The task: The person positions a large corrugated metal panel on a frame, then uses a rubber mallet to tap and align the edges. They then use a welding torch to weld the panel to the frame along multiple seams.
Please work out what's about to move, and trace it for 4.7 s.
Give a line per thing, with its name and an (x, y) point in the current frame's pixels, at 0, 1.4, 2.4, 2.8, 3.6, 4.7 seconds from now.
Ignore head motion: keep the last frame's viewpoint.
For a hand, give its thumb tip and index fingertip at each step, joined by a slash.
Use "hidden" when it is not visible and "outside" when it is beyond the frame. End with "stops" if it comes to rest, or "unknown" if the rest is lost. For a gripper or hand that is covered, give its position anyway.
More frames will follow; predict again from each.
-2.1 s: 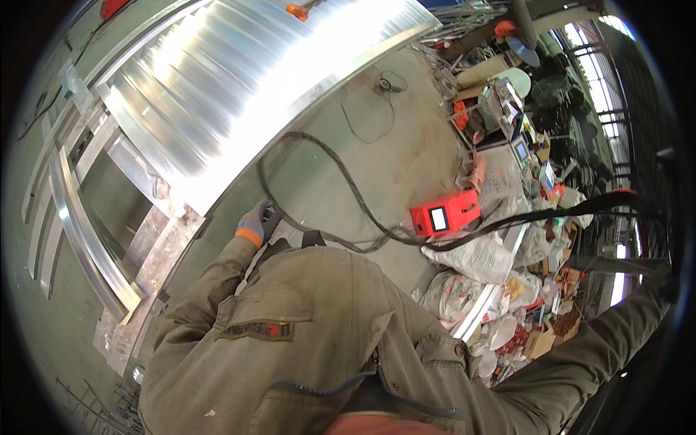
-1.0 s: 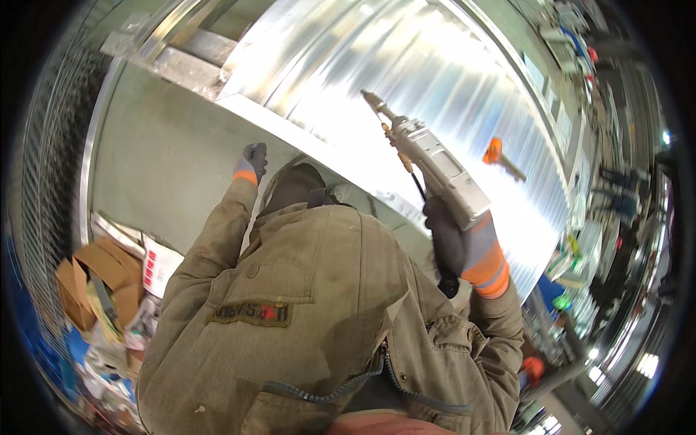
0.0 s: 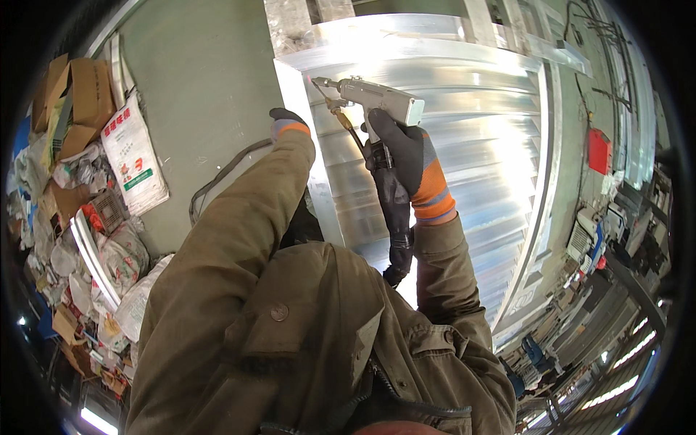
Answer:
silver welding torch with black cable: (377, 109) (364, 97) (366, 99) (369, 102) (374, 110) (379, 134)
left hand: (301, 132)/(292, 120) (285, 137)/(284, 131) (287, 138)/(285, 131) (286, 136)/(283, 131) (285, 132)/(283, 118) (282, 129)/(279, 124)
right hand: (377, 116)/(367, 130) (365, 100)/(351, 109) (365, 100)/(353, 102) (369, 104)/(356, 113) (373, 116)/(358, 126) (379, 142)/(369, 154)

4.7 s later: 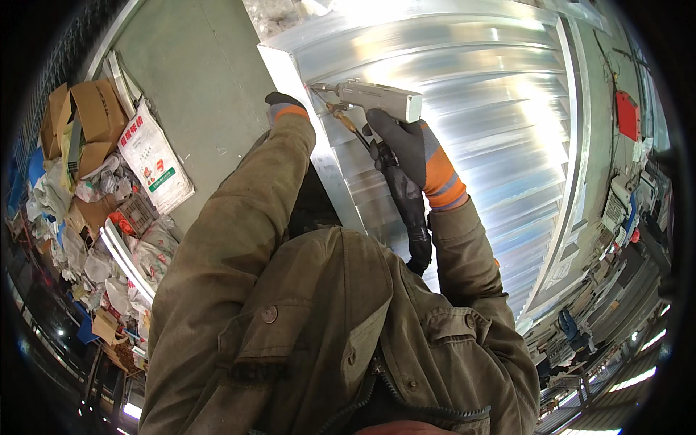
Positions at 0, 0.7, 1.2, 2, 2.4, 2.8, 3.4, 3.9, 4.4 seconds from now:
silver welding torch with black cable: (376, 105) (369, 108) (367, 107) (372, 112) (377, 117) (380, 122) (384, 128) (385, 110) (374, 107)
right hand: (375, 115)/(369, 129) (363, 119)/(359, 129) (363, 114)/(360, 133) (368, 121)/(363, 131) (374, 124)/(362, 128) (377, 130)/(364, 132) (379, 138)/(368, 141) (383, 121)/(372, 131) (371, 117)/(362, 126)

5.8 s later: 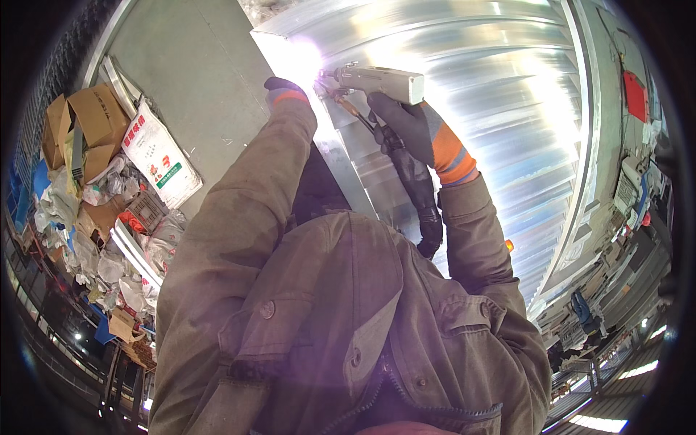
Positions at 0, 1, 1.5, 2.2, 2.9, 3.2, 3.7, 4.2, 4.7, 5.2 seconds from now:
silver welding torch with black cable: (378, 89) (389, 101) (392, 107) (403, 132) (386, 125) (385, 125) (386, 126) (391, 131) (395, 134) (398, 138)
left hand: (295, 88)/(290, 86) (281, 77)/(289, 81) (288, 74)/(291, 80) (295, 98)/(290, 94) (293, 93)/(291, 90) (292, 94)/(290, 92) (291, 86)/(289, 86) (291, 85)/(289, 85) (291, 88)/(288, 85) (291, 92)/(289, 90)
right hand: (372, 98)/(363, 104) (384, 112)/(369, 105) (389, 119)/(375, 122) (398, 149)/(387, 144) (380, 152)/(380, 153) (382, 151)/(368, 146) (381, 144)/(373, 149) (385, 146)/(376, 147) (389, 150)/(379, 150) (392, 157)/(385, 157)

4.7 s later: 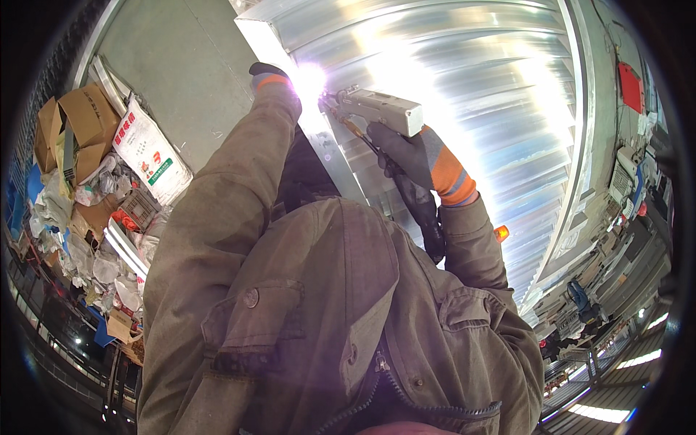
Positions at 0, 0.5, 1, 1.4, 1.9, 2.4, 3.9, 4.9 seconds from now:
silver welding torch with black cable: (381, 113) (383, 116) (386, 121) (388, 126) (392, 131) (406, 147) (392, 143) (395, 147)
left hand: (278, 77)/(276, 74) (278, 81)/(277, 79) (280, 79)/(278, 76) (280, 78)/(276, 74) (280, 70)/(276, 68) (279, 79)/(274, 75) (300, 78)/(279, 59) (297, 73)/(277, 53)
right hand: (374, 129)/(364, 130) (377, 136)/(372, 137) (382, 138)/(372, 135) (385, 145)/(377, 143) (388, 150)/(380, 147) (402, 167)/(392, 160) (388, 159)/(379, 155) (393, 163)/(380, 153)

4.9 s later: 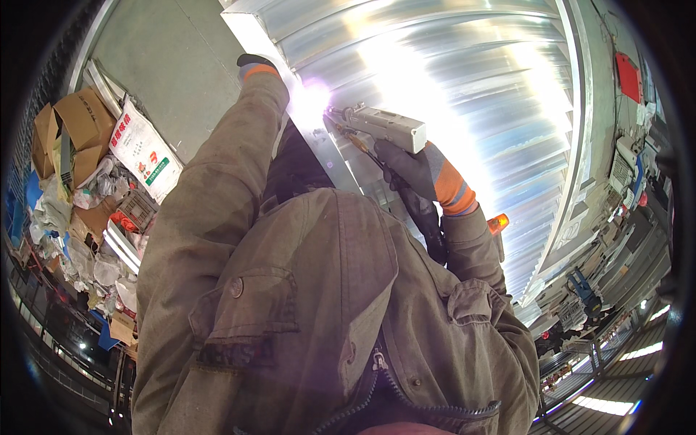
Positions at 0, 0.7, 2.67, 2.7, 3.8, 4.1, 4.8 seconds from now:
silver welding torch with black cable: (385, 130) (389, 136) (399, 155) (399, 155) (399, 161) stops
left hand: (287, 65)/(267, 46) (287, 66)/(269, 53) (276, 61)/(265, 52) (276, 61)/(265, 52) (264, 72)/(260, 72) stops
right hand: (383, 147)/(370, 138) (386, 154)/(374, 143) (398, 174)/(387, 156) (398, 175)/(387, 157) (398, 180)/(389, 164) stops

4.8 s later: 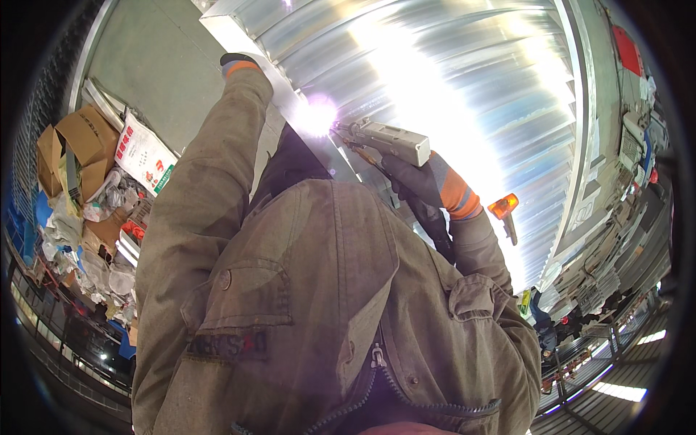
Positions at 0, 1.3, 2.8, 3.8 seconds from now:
silver welding torch with black cable: (388, 142) (395, 149) (402, 159) (411, 164)
right hand: (389, 161)/(377, 142) (395, 167)/(382, 146) (399, 180)/(388, 161) (409, 182)/(397, 164)

